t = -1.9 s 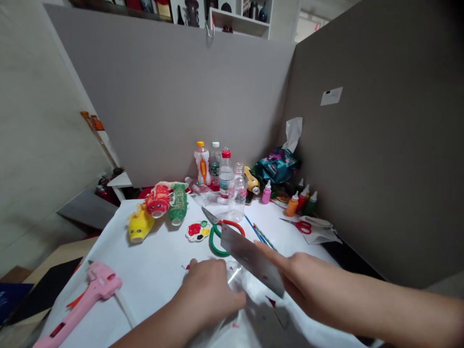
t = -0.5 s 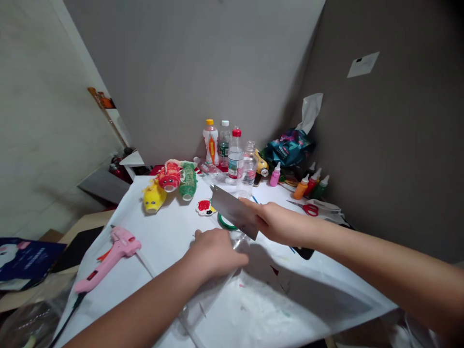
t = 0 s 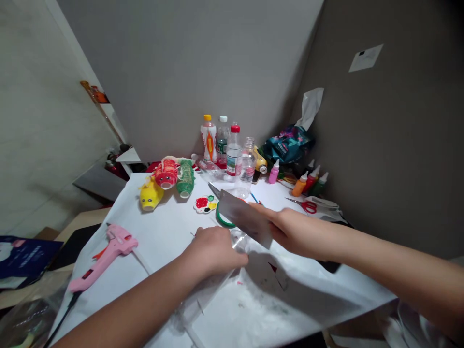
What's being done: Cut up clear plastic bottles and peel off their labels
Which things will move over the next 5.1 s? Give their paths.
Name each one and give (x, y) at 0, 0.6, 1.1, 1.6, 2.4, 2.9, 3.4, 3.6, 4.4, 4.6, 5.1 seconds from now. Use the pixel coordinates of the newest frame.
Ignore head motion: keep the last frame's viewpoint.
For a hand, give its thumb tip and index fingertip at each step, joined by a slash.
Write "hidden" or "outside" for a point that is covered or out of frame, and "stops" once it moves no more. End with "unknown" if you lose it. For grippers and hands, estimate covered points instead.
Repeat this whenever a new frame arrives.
steel kitchen cleaver: (248, 219) (252, 223) (271, 238) (264, 231) (258, 229) (273, 240) (265, 233) (257, 229) (238, 213) (267, 236) (264, 236)
left hand: (245, 257)/(229, 252) (247, 258)/(230, 254) (246, 258)/(231, 254) (246, 259)/(229, 254) (246, 260)/(232, 254) (244, 259)/(228, 254) (244, 260)/(229, 254) (245, 259)/(230, 254) (244, 263)/(232, 254) (243, 260)/(230, 255) (245, 268)/(231, 258)
right hand: (275, 230)/(250, 205) (280, 237)/(252, 209) (301, 254)/(269, 219) (292, 247)/(264, 215) (288, 246)/(261, 214) (305, 259)/(273, 222) (295, 254)/(264, 217) (289, 250)/(260, 215) (268, 236)/(243, 204) (298, 258)/(265, 219) (284, 253)/(257, 216)

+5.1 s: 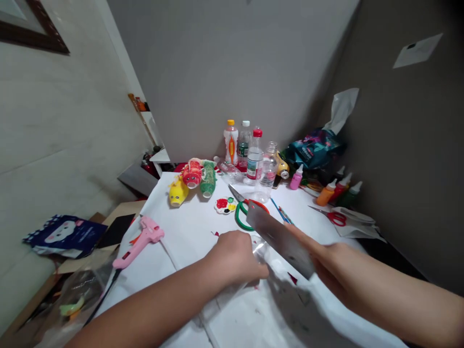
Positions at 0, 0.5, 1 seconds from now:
steel kitchen cleaver: (283, 241) (258, 224) (258, 226)
right hand: (304, 261)/(276, 220) (286, 240)/(263, 211) (288, 243)/(265, 213)

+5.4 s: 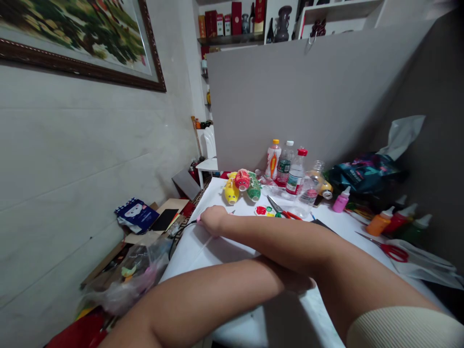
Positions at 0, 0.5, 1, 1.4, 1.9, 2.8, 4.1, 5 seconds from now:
steel kitchen cleaver: hidden hidden (340, 243) (365, 233) (347, 252) (320, 225) (320, 222) (357, 251)
clear plastic bottle without label: hidden hidden (277, 271) (279, 269) (286, 268) (285, 269) (287, 274) (291, 274)
pink hot glue gun: (201, 221) (218, 219) stops
right hand: (206, 232)/(207, 225) (214, 216)/(216, 209) (364, 275)/(357, 256) (394, 266)/(378, 250) (383, 276)/(373, 279) (354, 252)/(324, 215) (350, 245)/(324, 211) (396, 281)/(349, 233)

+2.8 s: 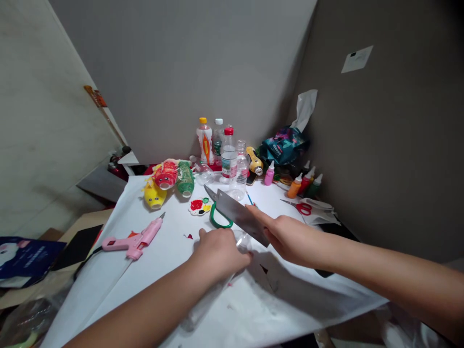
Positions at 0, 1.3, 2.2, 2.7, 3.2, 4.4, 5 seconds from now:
steel kitchen cleaver: (244, 218) (244, 216) (274, 236) (253, 220) (244, 213) (245, 214) (249, 216)
clear plastic bottle without label: (215, 280) (218, 284) (222, 283) (223, 288) (223, 287) (223, 289) (221, 284)
left hand: (249, 253)/(233, 252) (254, 259)/(238, 251) (257, 258)/(240, 248) (256, 257)/(241, 253) (257, 258)/(239, 251) (256, 262)/(241, 249) (253, 260)/(241, 253)
right hand: (272, 238)/(248, 207) (269, 232)/(247, 202) (301, 254)/(268, 219) (282, 244)/(257, 208) (268, 234)/(247, 202) (267, 231)/(248, 202) (275, 242)/(252, 204)

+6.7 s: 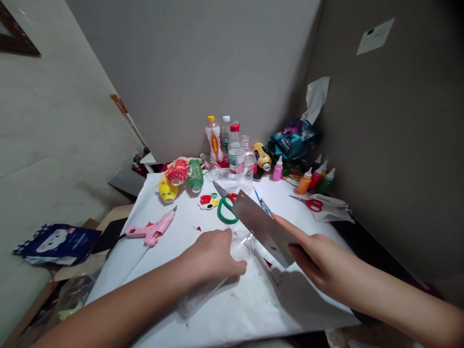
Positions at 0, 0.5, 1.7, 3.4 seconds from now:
steel kitchen cleaver: (265, 229) (265, 239) (238, 221) hidden
clear plastic bottle without label: (213, 276) (217, 283) (211, 287) (215, 286)
left hand: (243, 264)/(230, 251) (247, 269)/(236, 248) (244, 269)/(228, 254) (246, 276)/(235, 251)
right hand: (294, 252)/(273, 217) (308, 267)/(269, 224) (268, 245)/(243, 210) unknown

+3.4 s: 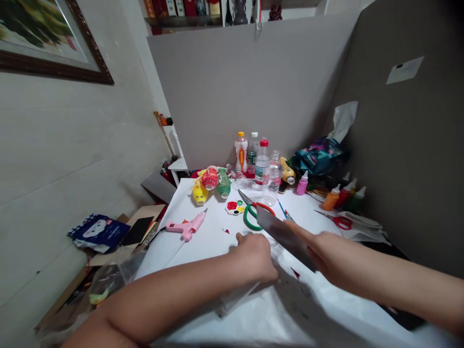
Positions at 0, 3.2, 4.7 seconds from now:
steel kitchen cleaver: hidden (292, 239) (270, 219)

